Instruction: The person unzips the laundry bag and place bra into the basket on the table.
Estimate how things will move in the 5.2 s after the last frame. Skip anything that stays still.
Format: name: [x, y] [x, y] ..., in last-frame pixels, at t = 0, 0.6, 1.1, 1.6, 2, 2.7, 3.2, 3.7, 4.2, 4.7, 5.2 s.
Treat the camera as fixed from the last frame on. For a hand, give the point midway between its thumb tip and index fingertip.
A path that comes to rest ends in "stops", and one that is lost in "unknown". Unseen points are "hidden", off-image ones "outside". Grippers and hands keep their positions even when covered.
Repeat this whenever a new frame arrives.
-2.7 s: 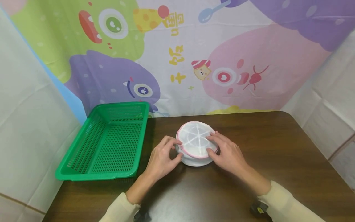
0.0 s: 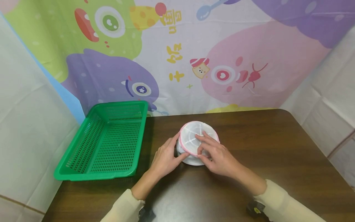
left hand: [182, 141] [181, 144] [181, 145] [184, 148] [183, 149] [180, 149] stops
right hand: [197, 154] [197, 150] [198, 149] [197, 149] [197, 148] [203, 136] [209, 125] [219, 116] [223, 111] [226, 110] [228, 112]

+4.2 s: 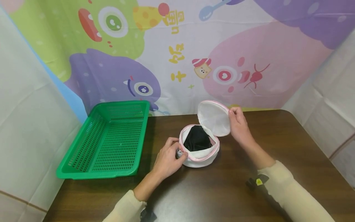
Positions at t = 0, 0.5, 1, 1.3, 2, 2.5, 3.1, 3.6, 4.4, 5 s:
left hand: [182, 152] [183, 151] [182, 152] [182, 152] [182, 151] [182, 148] [179, 139] [178, 144] [179, 144] [192, 132]
right hand: [225, 112] [228, 110] [229, 112] [228, 116] [225, 121] [223, 121] [220, 124] [217, 125] [216, 124] [216, 131]

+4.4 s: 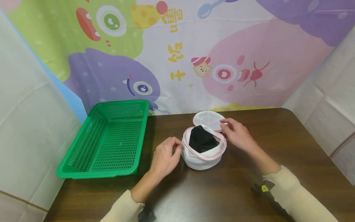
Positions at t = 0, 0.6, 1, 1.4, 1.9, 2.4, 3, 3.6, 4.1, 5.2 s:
black bra: [203, 140] [203, 140] [203, 140] [203, 140] [200, 140] [199, 142] [200, 143] [198, 143] [195, 139] [199, 142]
left hand: [179, 143] [191, 131] [193, 132] [189, 135] [185, 137] [187, 139] [187, 142] [186, 142] [180, 139] [187, 140]
right hand: [216, 123] [216, 129] [213, 136] [212, 136] stops

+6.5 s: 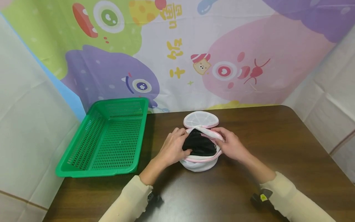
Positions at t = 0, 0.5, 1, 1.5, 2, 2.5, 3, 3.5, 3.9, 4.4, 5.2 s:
black bra: [199, 144] [198, 145] [197, 142] [196, 139] [191, 132] [192, 137] [192, 139] [191, 135] [188, 132] [184, 129] [180, 130]
left hand: [189, 142] [189, 142] [187, 137] [185, 136] [180, 129] [180, 132] [181, 133] [180, 129] [177, 126] [172, 121] [169, 122]

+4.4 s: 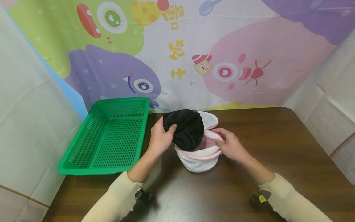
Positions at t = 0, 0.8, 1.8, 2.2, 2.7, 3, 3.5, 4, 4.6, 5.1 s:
black bra: [184, 129] [181, 130] [156, 123] [144, 116] [134, 110] [130, 107] [126, 109] [125, 113] [127, 121] [127, 123]
left hand: [172, 121] [170, 122] [148, 117] [137, 112] [126, 107] [122, 105] [113, 108] [113, 112] [115, 118] [118, 120]

